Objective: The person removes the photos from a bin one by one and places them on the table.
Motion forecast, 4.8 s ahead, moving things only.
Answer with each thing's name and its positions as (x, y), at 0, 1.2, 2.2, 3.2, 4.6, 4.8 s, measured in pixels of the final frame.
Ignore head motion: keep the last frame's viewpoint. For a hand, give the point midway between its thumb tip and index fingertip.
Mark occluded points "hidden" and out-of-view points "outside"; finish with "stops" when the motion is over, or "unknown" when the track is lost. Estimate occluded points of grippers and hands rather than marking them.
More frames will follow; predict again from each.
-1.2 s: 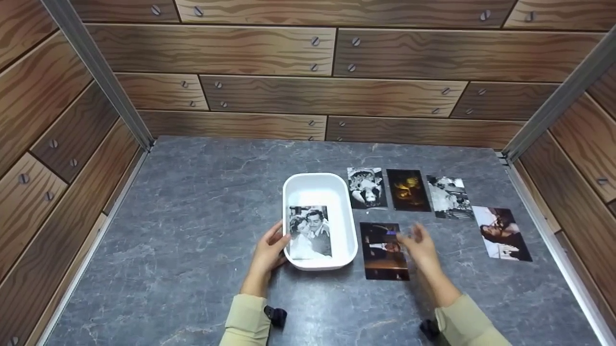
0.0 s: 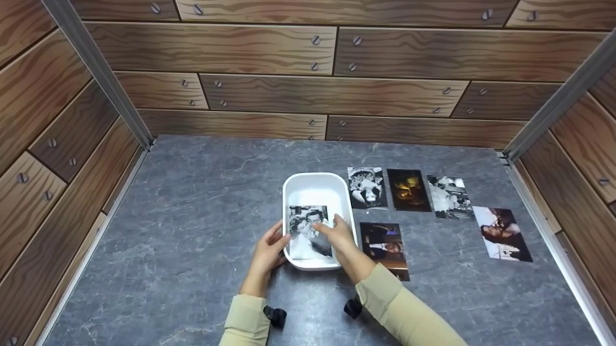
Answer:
black-and-white photo of an embracing couple: (310, 232) (309, 230) (375, 212) (430, 252) stops
right hand: (334, 222) (332, 224) (396, 209) (449, 248) (374, 201) (347, 209)

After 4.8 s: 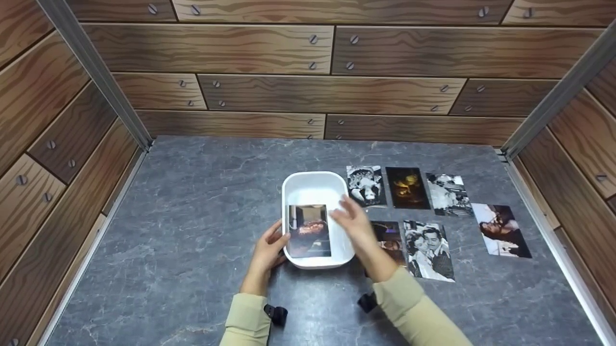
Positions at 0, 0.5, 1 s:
right hand: (346, 208) (331, 222) unknown

